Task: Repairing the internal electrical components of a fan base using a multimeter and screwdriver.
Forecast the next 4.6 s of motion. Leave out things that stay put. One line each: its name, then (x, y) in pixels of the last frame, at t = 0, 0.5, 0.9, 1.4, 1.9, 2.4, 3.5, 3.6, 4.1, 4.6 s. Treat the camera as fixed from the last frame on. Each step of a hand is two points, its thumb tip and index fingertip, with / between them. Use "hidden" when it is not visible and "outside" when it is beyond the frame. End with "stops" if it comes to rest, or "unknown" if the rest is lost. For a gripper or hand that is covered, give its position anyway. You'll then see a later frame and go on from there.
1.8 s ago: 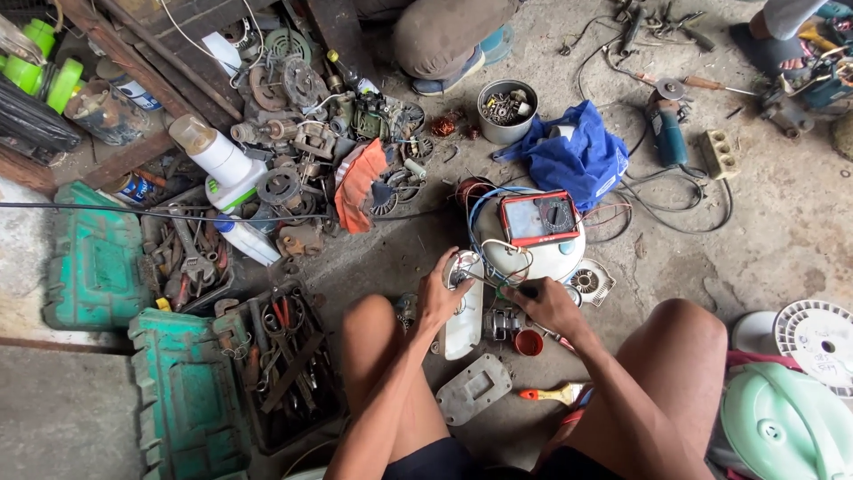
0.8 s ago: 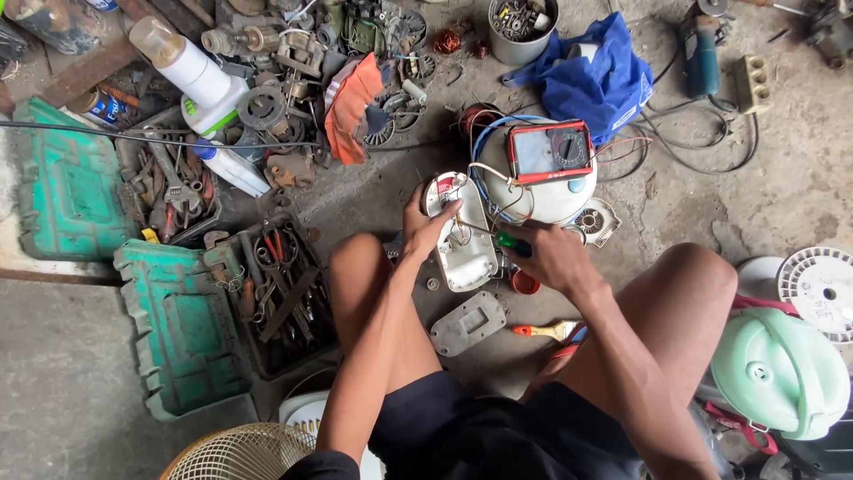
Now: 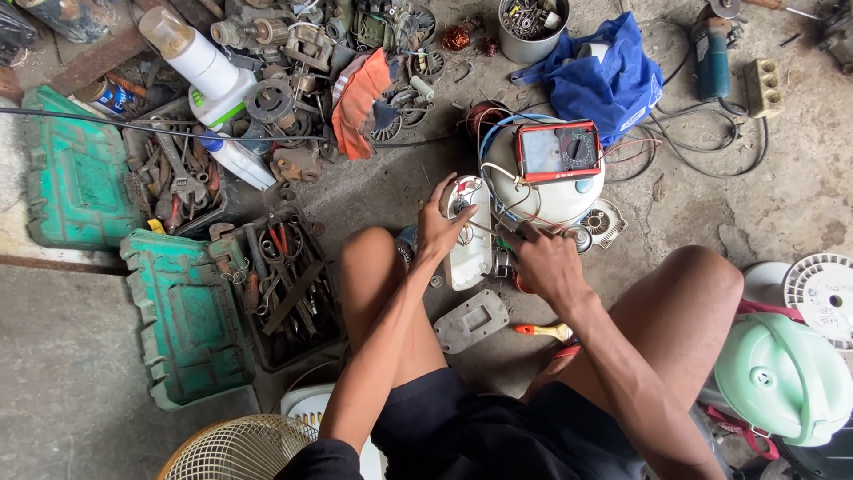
green-handled screwdriver: (507, 244) (516, 250) (505, 250) (515, 270) (499, 258) (516, 270) (514, 262) (515, 266) (539, 257) (608, 261)
left hand: (479, 209)/(458, 175) (478, 212)/(463, 173) (476, 218)/(453, 197) (475, 224)/(463, 190) (472, 219)/(458, 187) (474, 218)/(461, 183) (480, 223)/(466, 187) (479, 221)/(467, 185) (470, 203)/(445, 176) (473, 202)/(443, 182)
right hand: (510, 254)/(500, 234) (509, 237)/(509, 237) (501, 260)/(505, 243) (500, 249)/(496, 259) (491, 268)/(496, 249) (493, 245)/(492, 245) (497, 254)/(487, 248) (497, 254)/(487, 248) (517, 232)/(510, 229) (600, 276)/(603, 263)

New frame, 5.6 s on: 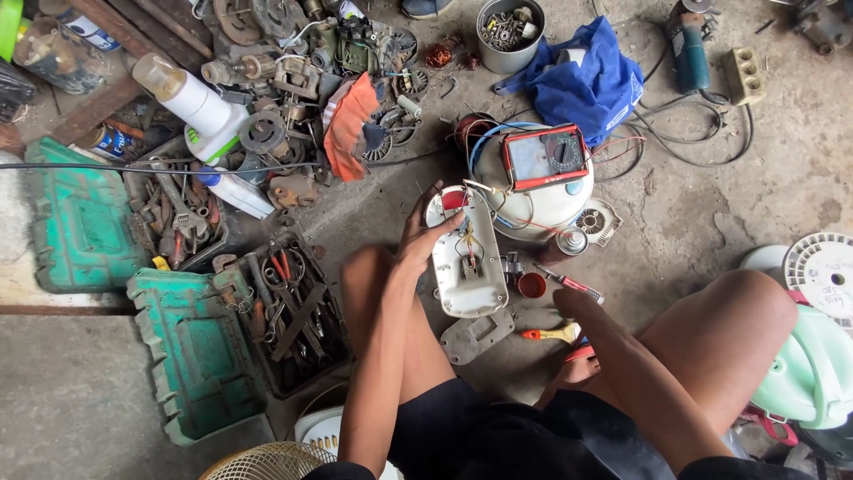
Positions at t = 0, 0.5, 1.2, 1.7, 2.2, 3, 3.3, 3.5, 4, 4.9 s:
white plastic fan base housing: (465, 252) (466, 261) (456, 252) (460, 242) (477, 257) (480, 259) (462, 262) (470, 262) (482, 272) (490, 269)
green-handled screwdriver: (577, 289) (566, 308) stops
white-sleeved wire bundle: (478, 185) (509, 220) (493, 201) (482, 239) (483, 246) (497, 234) (480, 243) (475, 258) (488, 265) (503, 251)
left hand: (469, 216)/(441, 181) (475, 235)/(455, 176) (463, 221)/(442, 198) (438, 203)/(439, 212) (439, 216)/(455, 232) (461, 238)/(466, 238) (440, 224)/(448, 234) (450, 220)/(461, 233) (453, 242)/(467, 250) (480, 244)/(463, 244)
right hand: (556, 318)/(556, 307) (532, 224)/(525, 204) (522, 210)/(513, 204) (492, 243)/(484, 239) (491, 245)/(482, 245) (497, 235)/(488, 227) (493, 252)/(481, 246) (500, 270)/(483, 267) (502, 275)/(488, 274) (528, 259)/(525, 243)

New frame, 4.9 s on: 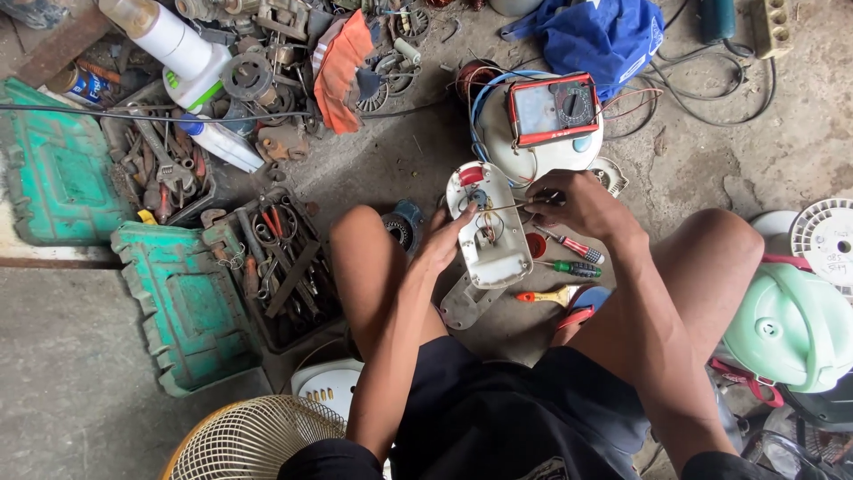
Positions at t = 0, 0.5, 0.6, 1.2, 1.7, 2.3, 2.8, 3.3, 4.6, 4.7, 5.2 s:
white plastic fan base housing: (489, 227) (494, 234) (490, 233) (487, 234) (477, 244) (479, 262) (476, 259) (485, 254) (478, 222) (476, 219) (481, 231)
white-sleeved wire bundle: (508, 207) (513, 222) (514, 223) (536, 197) (513, 248) (505, 201) (530, 220) (537, 215) (502, 228) (498, 234) (507, 212)
left hand: (480, 201)/(463, 200) (497, 214)/(471, 208) (502, 219)/(479, 206) (504, 211)/(473, 203) (482, 227)/(469, 189) (491, 261)/(483, 207) (488, 256)/(475, 215) (503, 248)/(485, 218) (483, 210)/(448, 173) (478, 204)/(439, 166) (493, 221)/(463, 176)
right hand: (531, 217)/(529, 200) (521, 226)/(517, 212) (522, 216)/(520, 196) (573, 187)/(577, 185) (543, 241)/(542, 240) (507, 194)/(513, 194) (516, 202)/(525, 201) (527, 179)/(542, 188) (500, 233)/(496, 227) (501, 239)/(497, 235) (509, 211)/(507, 205)

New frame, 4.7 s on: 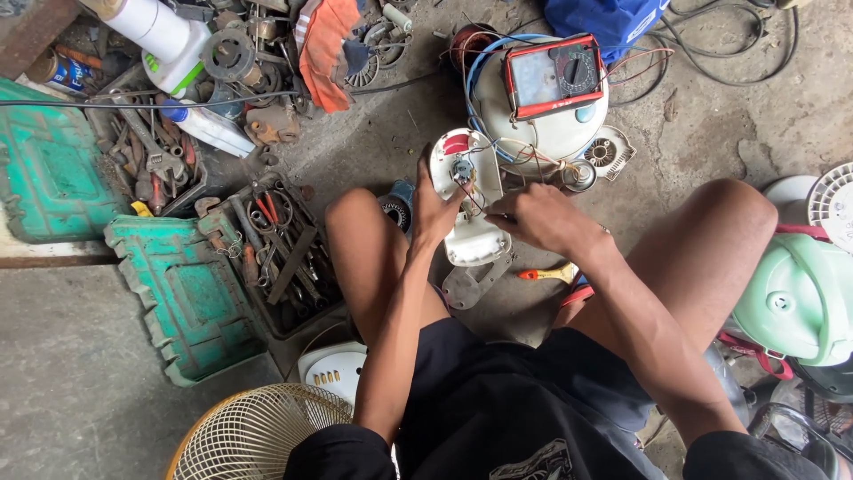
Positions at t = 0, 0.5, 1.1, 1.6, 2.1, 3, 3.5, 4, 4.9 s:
white plastic fan base housing: (471, 199) (477, 211) (490, 236) (490, 240) (486, 229) (491, 229) (488, 231) stops
white-sleeved wire bundle: (493, 213) (501, 191) (546, 196) (551, 200) (544, 184) (549, 183) (549, 183) (547, 177) (536, 164)
left hand: (472, 183)/(431, 145) (489, 200)/(456, 154) (505, 230)/(479, 176) (503, 233)/(482, 179) (491, 225)/(479, 177) (503, 223)/(485, 175) (509, 225)/(483, 176) (507, 223)/(478, 176) (483, 185)/(469, 185)
right hand: (497, 219)/(492, 214) (504, 189)/(502, 183) (516, 156)/(522, 148) (518, 165)/(526, 155) (528, 178)/(535, 168) (540, 170)/(548, 163) (539, 171)/(544, 163) (537, 172)/(541, 164) (539, 172)/(537, 163)

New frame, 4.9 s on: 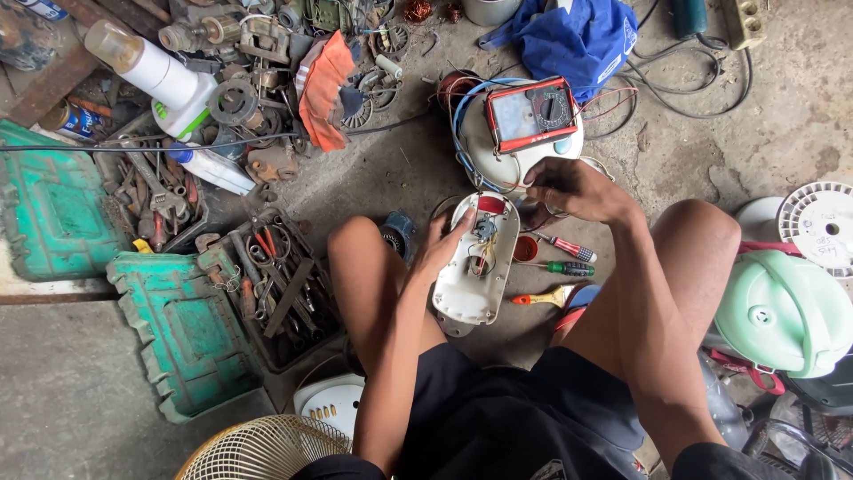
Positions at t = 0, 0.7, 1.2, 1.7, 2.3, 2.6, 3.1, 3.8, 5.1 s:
white-sleeved wire bundle: (522, 191) (513, 251) (493, 241) (494, 238) (499, 231) (498, 231) (498, 221) stops
left hand: (475, 211)/(462, 211) (458, 216)/(454, 216) (492, 250)/(471, 218) (493, 249)/(462, 223) (490, 252)/(460, 228) (490, 256)/(466, 239) (488, 241)/(468, 234) (492, 225)/(472, 230) (493, 222)/(468, 230)
right hand: (526, 198)/(524, 190) (518, 246)/(514, 245) (492, 238)/(491, 239) (504, 237)/(509, 189) (521, 220)/(520, 213) (512, 223)/(515, 218) (510, 218)/(511, 214) (515, 201)/(518, 204) (514, 204)/(515, 207)

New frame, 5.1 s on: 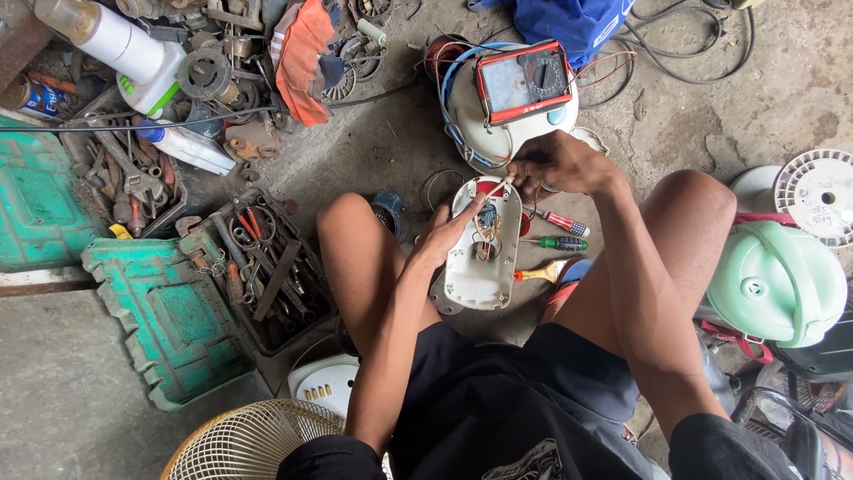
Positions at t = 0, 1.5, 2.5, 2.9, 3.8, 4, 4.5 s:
left hand: (490, 195)/(465, 204) (507, 208)/(480, 199) (499, 215)/(477, 207) (504, 206)/(475, 202) (499, 204)/(464, 204) (501, 201)/(464, 203) (493, 204)/(476, 194)
right hand: (512, 176)/(514, 179) (514, 192)/(509, 186) (510, 199)/(511, 190) (517, 194)/(513, 188) (515, 193)/(514, 180) (519, 178)/(513, 174) (532, 175)/(520, 160)

